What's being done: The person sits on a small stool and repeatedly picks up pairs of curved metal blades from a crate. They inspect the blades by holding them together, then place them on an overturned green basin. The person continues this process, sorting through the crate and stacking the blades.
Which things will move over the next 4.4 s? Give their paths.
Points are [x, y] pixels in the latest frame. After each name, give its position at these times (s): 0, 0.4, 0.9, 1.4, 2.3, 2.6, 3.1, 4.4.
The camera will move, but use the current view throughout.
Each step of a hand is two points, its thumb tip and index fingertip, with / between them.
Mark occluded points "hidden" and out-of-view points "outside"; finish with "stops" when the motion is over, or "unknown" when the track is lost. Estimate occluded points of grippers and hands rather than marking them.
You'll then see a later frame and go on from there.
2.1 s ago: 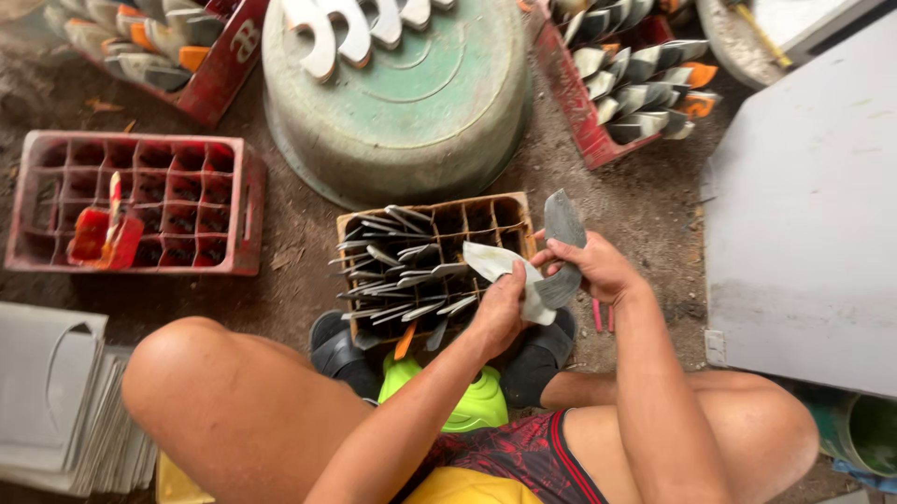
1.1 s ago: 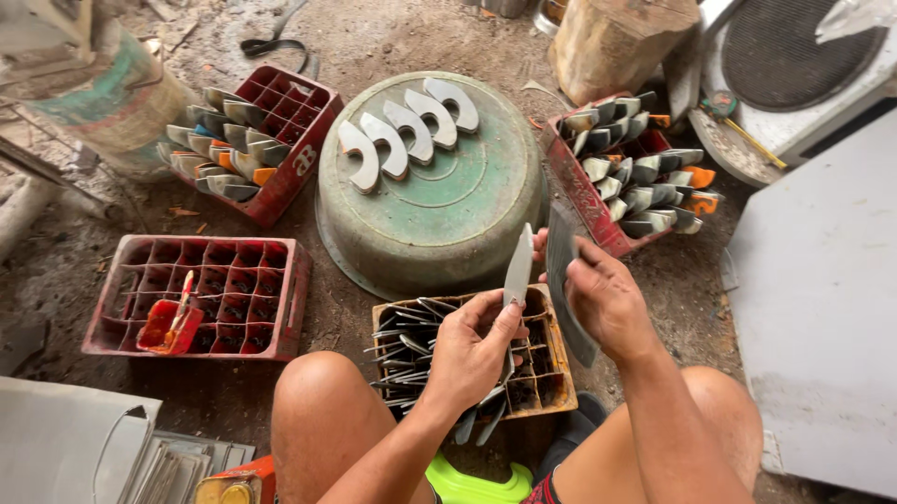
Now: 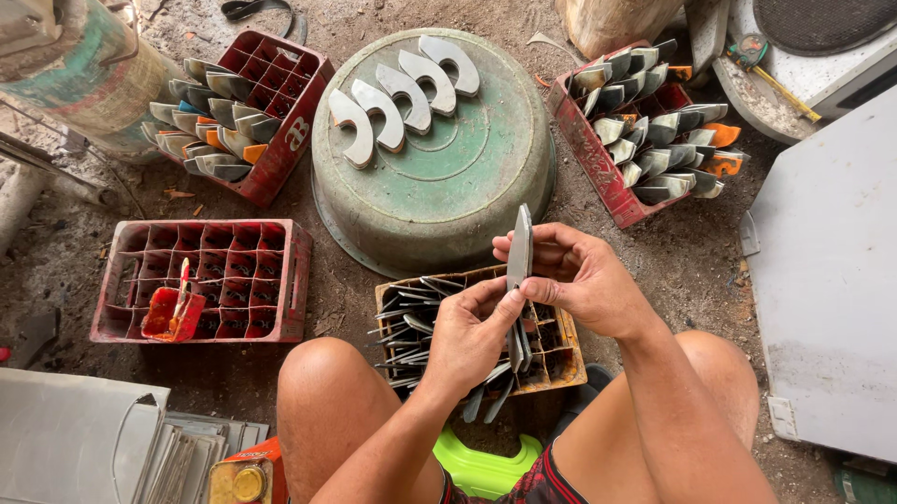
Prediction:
pale curved metal blade: [519, 266] [517, 288] [542, 309] [544, 299] [532, 302] [537, 307] [537, 318] [540, 315]
dark grey curved metal blade: [526, 280] [521, 288] [546, 309] [550, 300] [538, 302] [540, 308] [539, 318] [543, 315]
left hand: [521, 293]/[529, 281] [522, 299]/[534, 303] [541, 319]/[553, 329] [542, 320]/[546, 323] [532, 316]/[540, 317] [535, 321]/[543, 328] [539, 327]/[547, 340] [525, 314]/[532, 362]
right hand: [525, 286]/[515, 239] [526, 304]/[522, 211] [544, 304]/[540, 211] [554, 270]/[540, 225] [537, 275]/[523, 239] [542, 292]/[541, 208] [539, 317]/[531, 227] [599, 200]/[565, 263]

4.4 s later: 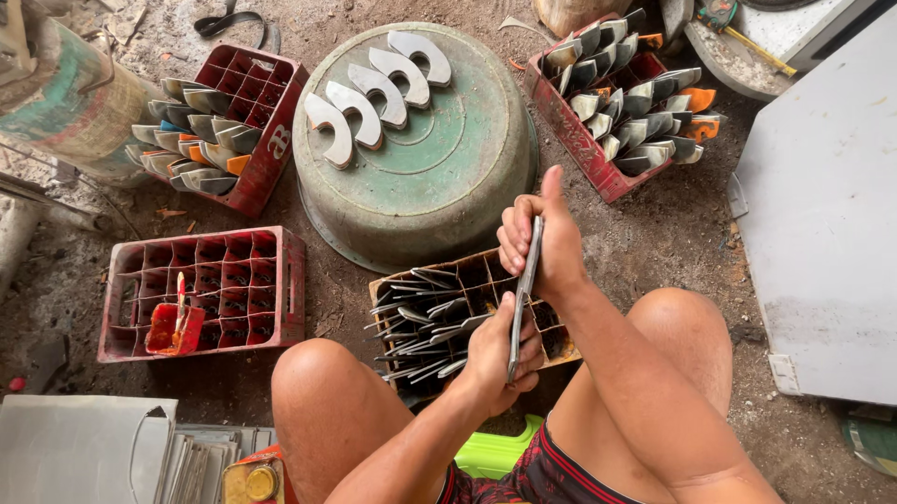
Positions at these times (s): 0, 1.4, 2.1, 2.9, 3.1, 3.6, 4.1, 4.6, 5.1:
pale curved metal blade: [523, 294] [517, 292] [389, 278] [425, 280] [453, 283] [488, 294] [488, 298] [491, 308] [483, 323]
dark grey curved metal blade: [526, 294] [519, 291] [393, 277] [428, 279] [455, 283] [490, 294] [492, 298] [494, 308] [486, 322]
grey curved metal blade: hidden hidden [492, 326] [525, 241] [524, 248] [503, 295] [499, 297] [497, 308] [489, 322]
left hand: [510, 295]/[520, 341] [494, 283]/[501, 298] [396, 284]/[413, 268] [435, 290]/[436, 266] [458, 290]/[458, 263] [494, 301]/[492, 273] [495, 304]/[492, 276] [499, 308]/[505, 304] [492, 319]/[491, 309]
right hand: [566, 174]/[540, 240] [516, 215]/[533, 259] [504, 328]/[494, 321] [507, 225]/[502, 189] [500, 241]/[497, 196] [499, 279]/[477, 242] [493, 276]/[474, 241] [495, 316]/[477, 209] [487, 324]/[459, 227]

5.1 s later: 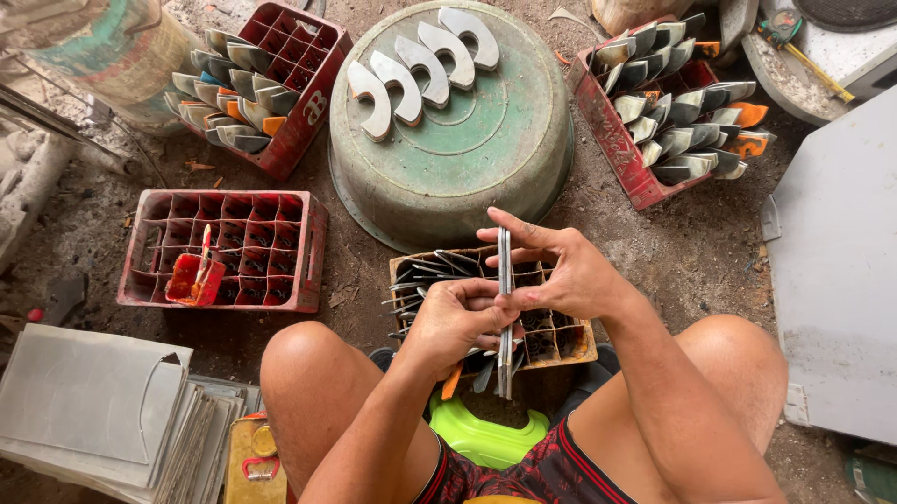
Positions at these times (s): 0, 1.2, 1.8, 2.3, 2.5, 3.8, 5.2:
pale curved metal blade: [503, 308] [514, 298] [509, 292] [512, 301] [508, 305] [526, 285] [512, 282]
dark grey curved metal blade: [506, 308] [517, 298] [512, 292] [515, 301] [509, 305] [529, 285] hidden
grey curved metal blade: [509, 308] [520, 298] [515, 292] [519, 302] [512, 305] [533, 285] [515, 282]
left hand: [511, 306]/[510, 297] [524, 310]/[534, 308] [518, 298]/[530, 301] [516, 304]/[520, 298] [513, 304]/[519, 299] [524, 329]/[545, 307] [462, 262]/[516, 303]
right hand: [510, 309]/[493, 209] [515, 291]/[509, 213] [506, 281]/[499, 212] [510, 291]/[498, 219] [502, 294]/[491, 221] [526, 293]/[520, 214] [562, 174]/[536, 234]

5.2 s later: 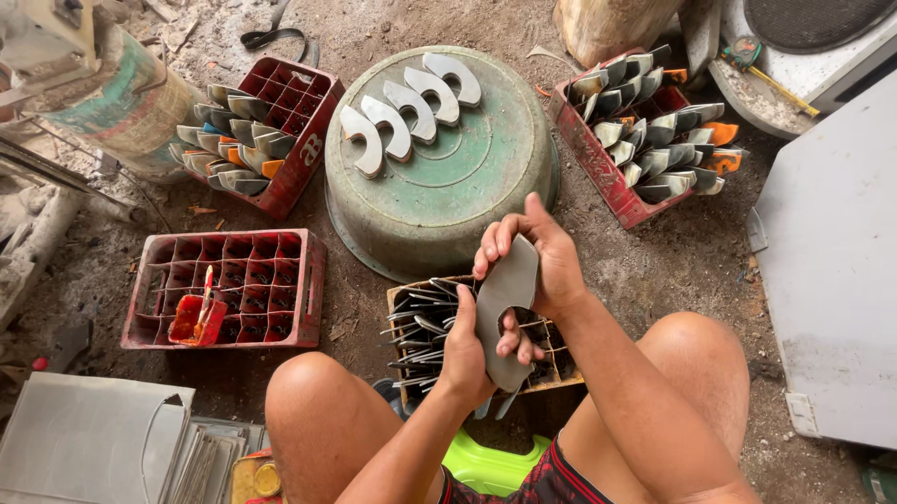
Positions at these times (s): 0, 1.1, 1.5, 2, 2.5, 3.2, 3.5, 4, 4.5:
pale curved metal blade: [502, 301] [510, 330] [449, 290] [395, 168] [334, 123] [330, 121] [327, 118] [366, 148] [366, 148]
dark grey curved metal blade: hidden [513, 330] [458, 291] [414, 173] hidden hidden hidden hidden hidden
grey curved metal blade: [505, 301] [516, 330] [460, 290] [415, 173] hidden hidden hidden hidden hidden
left hand: [454, 285]/[508, 321] [502, 307]/[516, 349] [456, 282]/[481, 311] [438, 326]/[419, 325] [449, 296]/[448, 297] [455, 295]/[451, 296] [450, 292]/[443, 288] [420, 288]/[429, 279] [452, 332]/[458, 320]
right hand: [542, 196]/[521, 254] [523, 201]/[518, 264] [470, 271]/[470, 266] [414, 178]/[423, 162] [350, 132]/[359, 119] [350, 138]/[361, 124] [345, 131]/[357, 124] [485, 226]/[489, 221] [536, 382]/[528, 368]

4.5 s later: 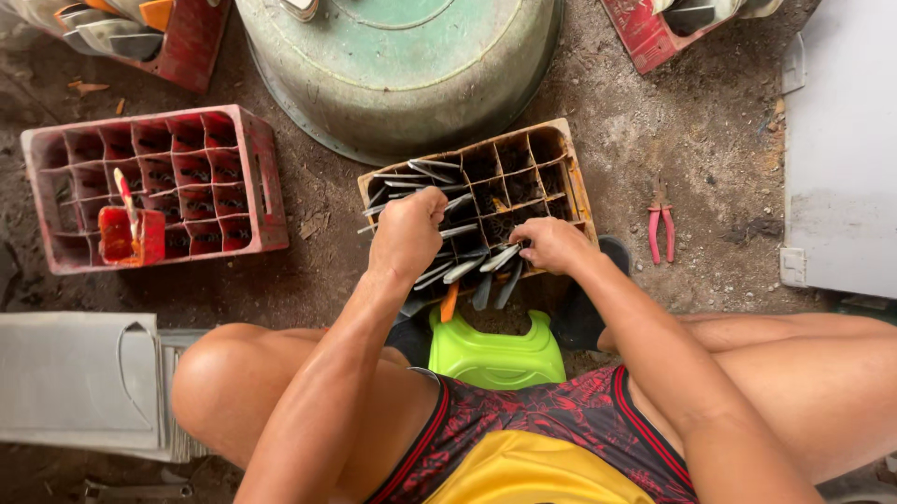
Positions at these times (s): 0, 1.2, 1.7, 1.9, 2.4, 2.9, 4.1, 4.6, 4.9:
olive-grey curved metal blade: [502, 258] [517, 218] [603, 145] [587, 158] [512, 155] [578, 147] [554, 176] [568, 214] [548, 213]
whitish curved metal blade: hidden [495, 265] [629, 156] [610, 168] [573, 154] [613, 118] [558, 176] [576, 215] [552, 214]
left hand: [435, 215]/[441, 201] [498, 255]/[471, 245] [612, 247]/[590, 208] [603, 255]/[577, 217] [547, 220]/[508, 182] [581, 229]/[560, 193] [528, 211]/[530, 172] [531, 199]/[544, 197] [547, 211]/[552, 199]
right hand: [522, 254]/[514, 241] [533, 225]/[533, 214] [624, 184]/[622, 125] [601, 199]/[600, 123] [589, 144]/[585, 82] [630, 124]/[595, 64] [601, 133]/[576, 40] [583, 216]/[610, 47] [555, 198]/[561, 76]

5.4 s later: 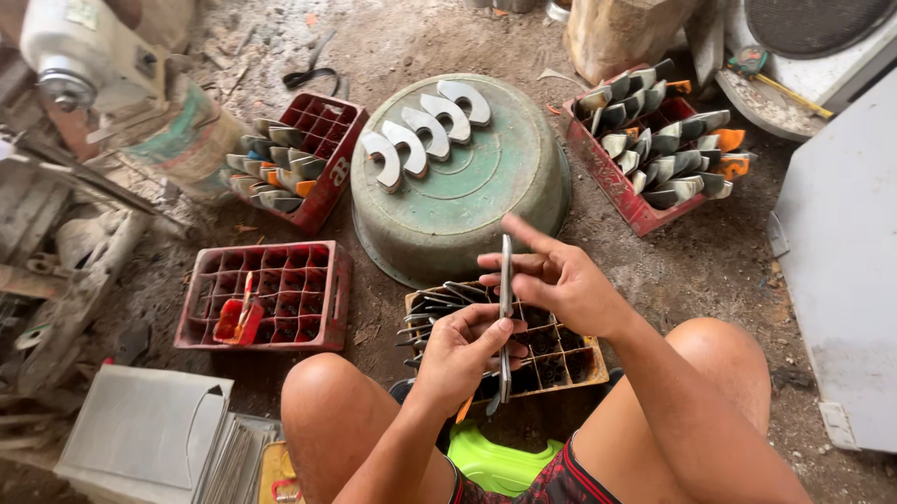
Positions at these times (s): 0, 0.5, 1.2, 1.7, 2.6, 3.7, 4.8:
olive-grey curved metal blade: [505, 315] [478, 314] [393, 261] [364, 253] [334, 269] [385, 270] [469, 160]
whitish curved metal blade: [507, 315] [481, 314] [396, 261] [366, 253] [336, 269] [388, 270] [471, 159]
silver curved metal blade: hidden hidden [507, 367] [507, 367] [507, 367] [512, 358] [564, 166]
lime green plastic stool: [502, 462] [502, 462] [499, 453] [494, 461] [483, 479] [429, 397] hidden
left hand: [506, 323]/[516, 315] [474, 325]/[480, 317] [394, 271]/[406, 260] [366, 259]/[377, 254] [344, 285]/[358, 277] [390, 287]/[404, 275] [430, 153]/[459, 162]
right hand: [512, 289]/[497, 235] [522, 272]/[504, 255] [496, 443]/[503, 437] unknown

